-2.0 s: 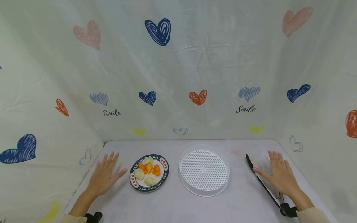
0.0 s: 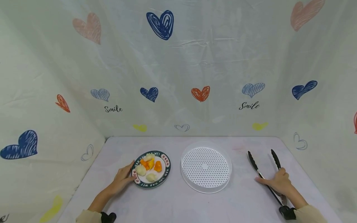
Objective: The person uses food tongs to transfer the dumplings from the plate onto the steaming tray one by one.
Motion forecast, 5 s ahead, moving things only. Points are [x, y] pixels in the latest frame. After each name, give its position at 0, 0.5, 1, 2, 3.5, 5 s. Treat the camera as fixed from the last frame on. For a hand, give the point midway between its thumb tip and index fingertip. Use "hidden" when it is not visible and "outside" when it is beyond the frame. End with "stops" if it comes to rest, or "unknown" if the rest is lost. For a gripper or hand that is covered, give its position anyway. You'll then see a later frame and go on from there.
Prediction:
black and steel food tongs: [272, 180] [272, 180] [274, 175] [247, 164] [187, 173] [171, 187]
right hand: [270, 179] [271, 179] [274, 175] [242, 163] [180, 173] [164, 191]

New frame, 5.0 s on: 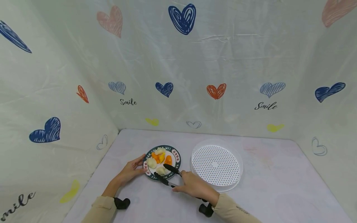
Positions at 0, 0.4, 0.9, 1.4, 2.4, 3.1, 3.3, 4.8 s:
black and steel food tongs: [182, 183] [182, 183] [182, 183] [186, 179] [212, 170] [224, 168] [223, 168] [222, 165]
white dumpling: [161, 170] [161, 170] [162, 170] [165, 166] [193, 150] [207, 151] stops
right hand: [175, 186] [174, 185] [174, 184] [177, 179] [204, 168] [219, 164] stops

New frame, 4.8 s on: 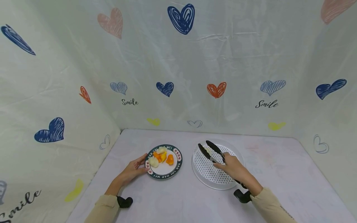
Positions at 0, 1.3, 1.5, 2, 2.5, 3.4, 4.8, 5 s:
black and steel food tongs: [223, 164] [191, 175] [189, 176] [186, 175] [186, 174] [188, 173] [212, 172] [216, 172]
orange dumpling: [170, 160] [170, 160] [170, 160] [170, 160] [170, 160] [171, 159] [191, 151] [194, 151]
right hand: [218, 161] [184, 177] [183, 178] [180, 177] [180, 176] [182, 177] [206, 171] [210, 171]

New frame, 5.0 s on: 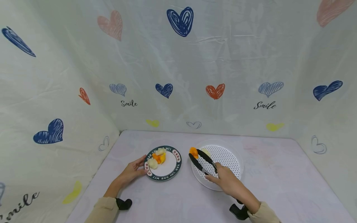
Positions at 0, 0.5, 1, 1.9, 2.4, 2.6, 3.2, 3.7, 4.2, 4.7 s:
black and steel food tongs: [215, 173] [219, 175] [219, 175] [219, 174] [216, 172] [210, 171] [188, 171] [181, 172] stops
orange dumpling: [194, 152] [198, 155] [199, 158] stops
right hand: [209, 172] [213, 175] [214, 174] [216, 174] [209, 172] [204, 169] [181, 173] [175, 175] [173, 176] [173, 177]

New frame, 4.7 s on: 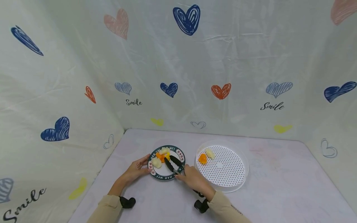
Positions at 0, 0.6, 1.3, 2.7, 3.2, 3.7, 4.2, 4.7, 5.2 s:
black and steel food tongs: [184, 173] [188, 174] [200, 177] [230, 178] [235, 174] [237, 171] [234, 166] stops
yellow dumpling: [167, 157] [171, 155] [180, 153] [211, 151] [218, 149] stops
right hand: [177, 177] [182, 177] [192, 175] [223, 177] [231, 171] [234, 168] [233, 165] stops

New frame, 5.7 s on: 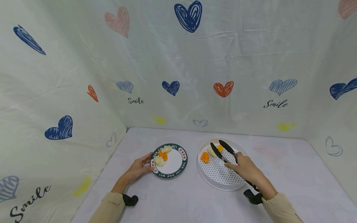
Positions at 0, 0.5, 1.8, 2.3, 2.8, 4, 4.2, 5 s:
black and steel food tongs: [234, 163] [223, 165] [184, 178] [176, 178] [173, 178] [175, 178] [176, 178] [195, 176]
white dumpling: [159, 161] [159, 161] [159, 161] [159, 161] [159, 161] [161, 161] [162, 160] [176, 154]
right hand: [230, 162] [217, 162] [178, 178] [172, 178] [168, 180] [169, 181] [170, 180] [186, 174]

